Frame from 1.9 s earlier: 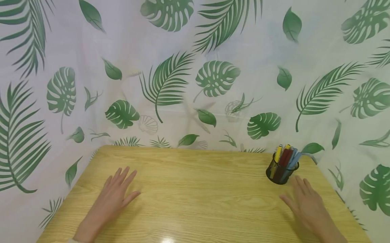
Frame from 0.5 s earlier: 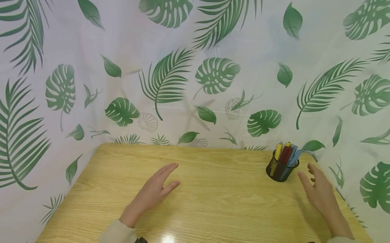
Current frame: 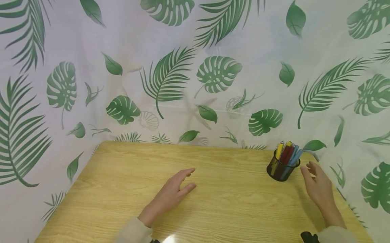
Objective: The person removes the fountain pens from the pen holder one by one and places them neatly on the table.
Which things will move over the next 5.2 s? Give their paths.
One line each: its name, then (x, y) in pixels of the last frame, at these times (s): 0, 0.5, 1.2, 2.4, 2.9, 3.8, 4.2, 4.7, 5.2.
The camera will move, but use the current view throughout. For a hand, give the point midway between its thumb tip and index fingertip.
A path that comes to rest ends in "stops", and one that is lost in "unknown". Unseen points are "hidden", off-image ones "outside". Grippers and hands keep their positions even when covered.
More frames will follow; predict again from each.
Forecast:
black mesh pen holder: (282, 167) (282, 167) (281, 167) (259, 172) (247, 175) (231, 183) (224, 189) (217, 191) (204, 193)
left hand: (202, 172) (216, 173) (228, 172) (237, 166) (236, 164) (229, 162) (225, 166) (217, 168) (206, 169)
right hand: (303, 160) (300, 155) (295, 154) (274, 156) (261, 158) (244, 164) (235, 167) (228, 169) (216, 172)

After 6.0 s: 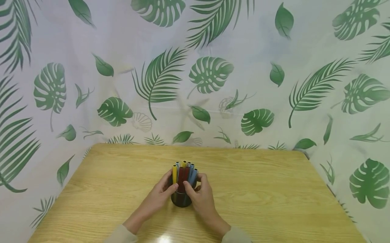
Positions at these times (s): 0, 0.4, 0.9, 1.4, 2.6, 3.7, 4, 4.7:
black mesh pen holder: (182, 194) (176, 193) stops
blue fountain pen: (192, 180) (192, 180) (192, 180) (192, 180) (183, 176) (215, 165) (229, 163) (249, 169)
right hand: (194, 174) (189, 174) (186, 174) (190, 170) (199, 161) (232, 152) (245, 152) (263, 156)

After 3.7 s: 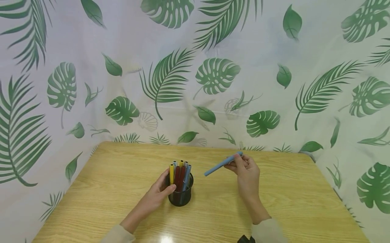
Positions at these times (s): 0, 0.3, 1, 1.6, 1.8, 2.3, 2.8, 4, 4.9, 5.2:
blue fountain pen: (223, 164) (237, 164) (256, 170) (249, 174) (245, 175) (234, 178) (225, 184) (207, 193) (203, 197) (204, 197)
right hand: (237, 152) (250, 153) (268, 157) (259, 160) (255, 161) (244, 163) (234, 166) (215, 172) (210, 175) (211, 176)

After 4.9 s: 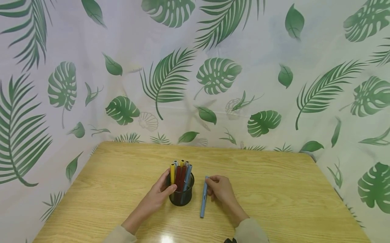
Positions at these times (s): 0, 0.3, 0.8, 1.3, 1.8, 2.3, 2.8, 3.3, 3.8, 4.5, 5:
blue fountain pen: (187, 178) (187, 178) (187, 178) (187, 178) (187, 178) (187, 178) (188, 181) (191, 177) (198, 172) (214, 169) (231, 166)
right hand: (211, 175) (212, 176) (214, 177) (215, 174) (204, 168) (196, 165) (194, 166) (201, 163) (209, 161) (227, 160) (243, 155)

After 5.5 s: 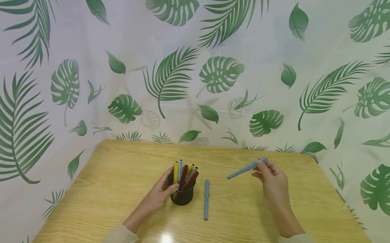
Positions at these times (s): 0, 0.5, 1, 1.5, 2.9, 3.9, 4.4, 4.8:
blue fountain pen: (247, 169) (258, 173) (256, 179) (247, 186) (229, 200) (221, 205) (217, 203) (217, 202)
right hand: (258, 157) (267, 160) (262, 164) (254, 168) (236, 176) (228, 180) stops

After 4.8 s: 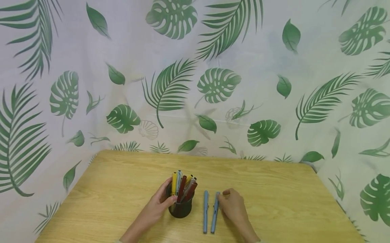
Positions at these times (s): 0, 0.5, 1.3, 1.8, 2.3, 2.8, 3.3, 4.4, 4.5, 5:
dark red fountain pen: (190, 193) (190, 193) (190, 193) (188, 193) (188, 192) (196, 185) (207, 181) (242, 182) (246, 184) (255, 188)
right hand: (225, 188) (218, 183) (200, 181) (196, 180) (194, 179) (207, 172) (221, 169) (252, 168) (256, 168) (263, 171)

